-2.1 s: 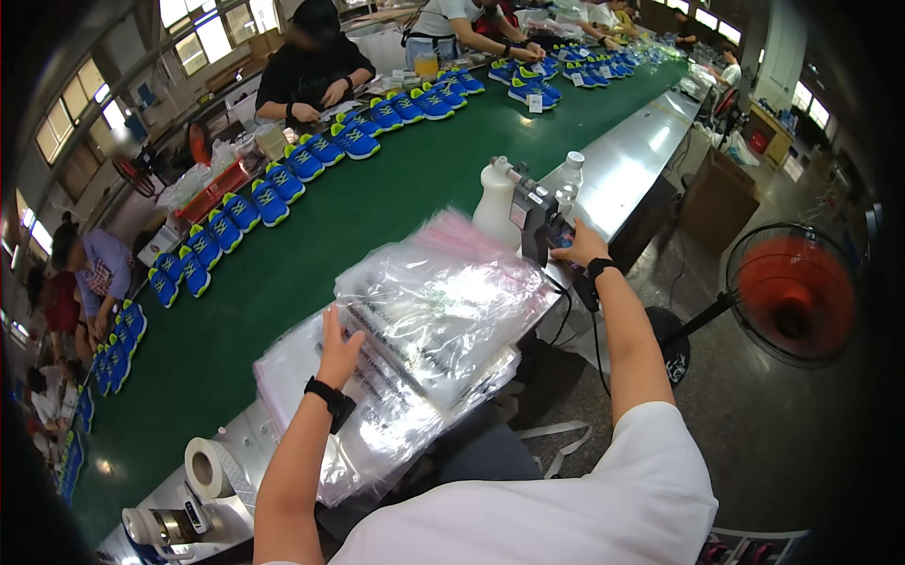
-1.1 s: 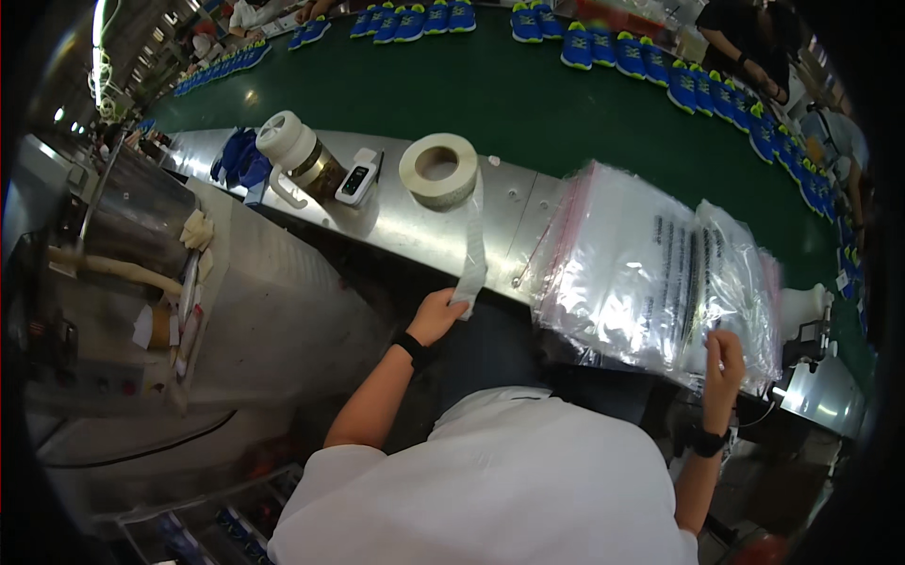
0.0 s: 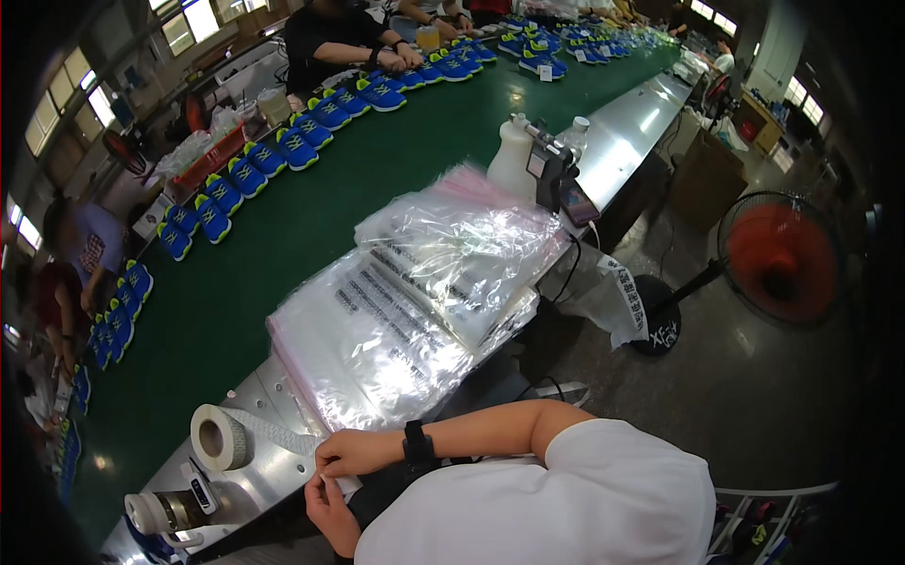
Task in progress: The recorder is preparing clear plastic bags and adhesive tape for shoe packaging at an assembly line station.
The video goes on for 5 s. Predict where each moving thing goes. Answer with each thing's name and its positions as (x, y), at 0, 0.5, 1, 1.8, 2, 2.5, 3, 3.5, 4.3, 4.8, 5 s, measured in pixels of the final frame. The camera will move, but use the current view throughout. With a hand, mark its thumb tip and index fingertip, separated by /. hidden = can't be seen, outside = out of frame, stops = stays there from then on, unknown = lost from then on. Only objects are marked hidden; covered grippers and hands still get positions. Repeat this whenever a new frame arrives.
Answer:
strip of white labels on a roll: (290, 441) (294, 439) (298, 462) (299, 454) (297, 445) (249, 477) stops
clear plastic bag with printed text: (371, 346) (371, 346) (371, 346) (371, 346) (371, 346) (357, 339) (355, 345) (349, 359) (353, 349) (356, 359) (427, 261)
small white adhesive label: hidden (311, 485) (309, 504) (304, 506) (306, 502) hidden hidden hidden hidden hidden hidden
small white adhesive label: hidden hidden hidden (331, 491) (318, 491) (327, 420) (301, 432) hidden hidden hidden hidden
left hand: (329, 479)/(329, 473) (296, 489)/(301, 478) (301, 484)/(317, 454) (311, 499)/(316, 471) (300, 499)/(315, 470) (308, 433)/(316, 408) (282, 439)/(302, 412) (306, 358)/(334, 368) (270, 382)/(320, 364) (293, 412)/(323, 398) (295, 412)/(317, 400)
right hand: (329, 476)/(332, 473) (338, 457)/(339, 454) (342, 455)/(345, 456) (326, 462)/(331, 461) (338, 458)/(341, 457) (338, 396)/(340, 384) (345, 369)/(352, 368) (360, 340)/(359, 340) (360, 418)/(331, 393) (342, 339)/(344, 349) (483, 231)/(473, 242)

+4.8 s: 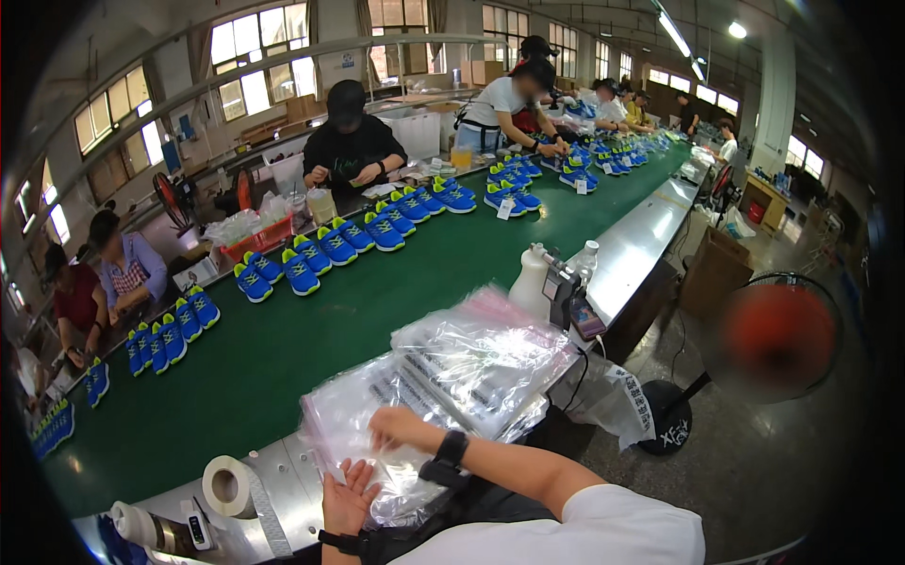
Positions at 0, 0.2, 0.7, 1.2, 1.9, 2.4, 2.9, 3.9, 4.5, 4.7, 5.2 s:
clear plastic bag with printed text: (389, 438) (457, 364) (463, 370) (463, 370) (463, 370) hidden hidden hidden hidden hidden hidden
clear plastic bag with printed text: hidden (383, 438) (383, 429) (379, 433) (377, 444) (453, 352) (481, 363) stops
blue-framed stool with wooden seat: hidden hidden hidden hidden hidden hidden hidden hidden (544, 517) (550, 535) outside
left hand: (322, 475)/(352, 469) (322, 477)/(344, 470) (317, 470)/(338, 463) (302, 482)/(328, 482) (362, 427)/(378, 432) (370, 507)/(357, 481) (331, 510)/(301, 494) (326, 510)/(310, 494) (338, 518)/(317, 497) (326, 532)/(310, 508) (352, 528)/(321, 500)
right hand: (378, 420)/(378, 429) (506, 341)/(497, 349) (369, 465)/(379, 444) (368, 470)/(372, 462) (378, 458)/(373, 450) (491, 336)/(485, 344) (535, 394)/(537, 383) (489, 527)/(478, 497) (483, 553)/(480, 526) (534, 558)/(542, 562) outside

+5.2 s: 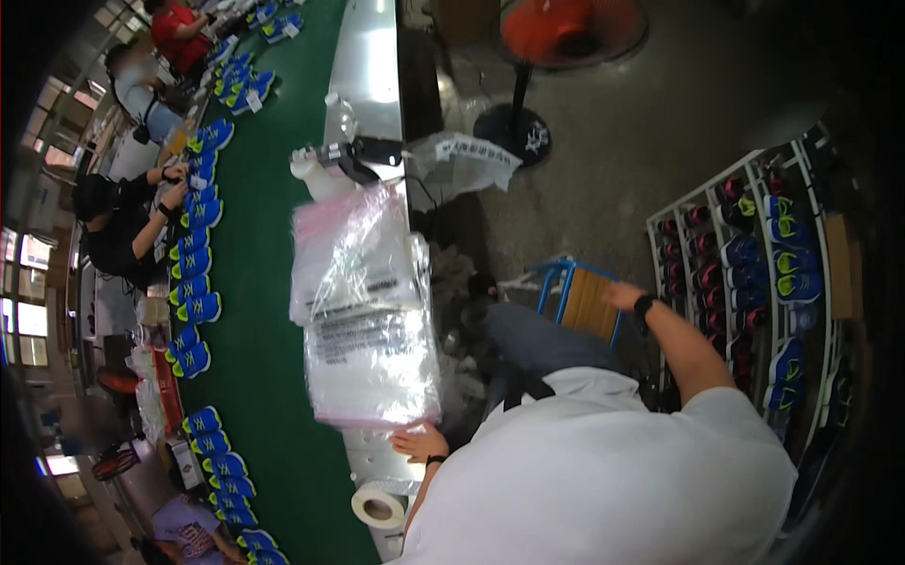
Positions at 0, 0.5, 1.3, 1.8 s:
blue-framed stool with wooden seat: (584, 302) (594, 286) hidden hidden
left hand: (424, 421)/(393, 432) (427, 393)/(403, 402) (498, 210)/(494, 221) (549, 148)/(544, 152)
right hand: (601, 300)/(607, 299) (606, 271)/(610, 278) (623, 180)/(622, 190) (655, 126)/(656, 133)

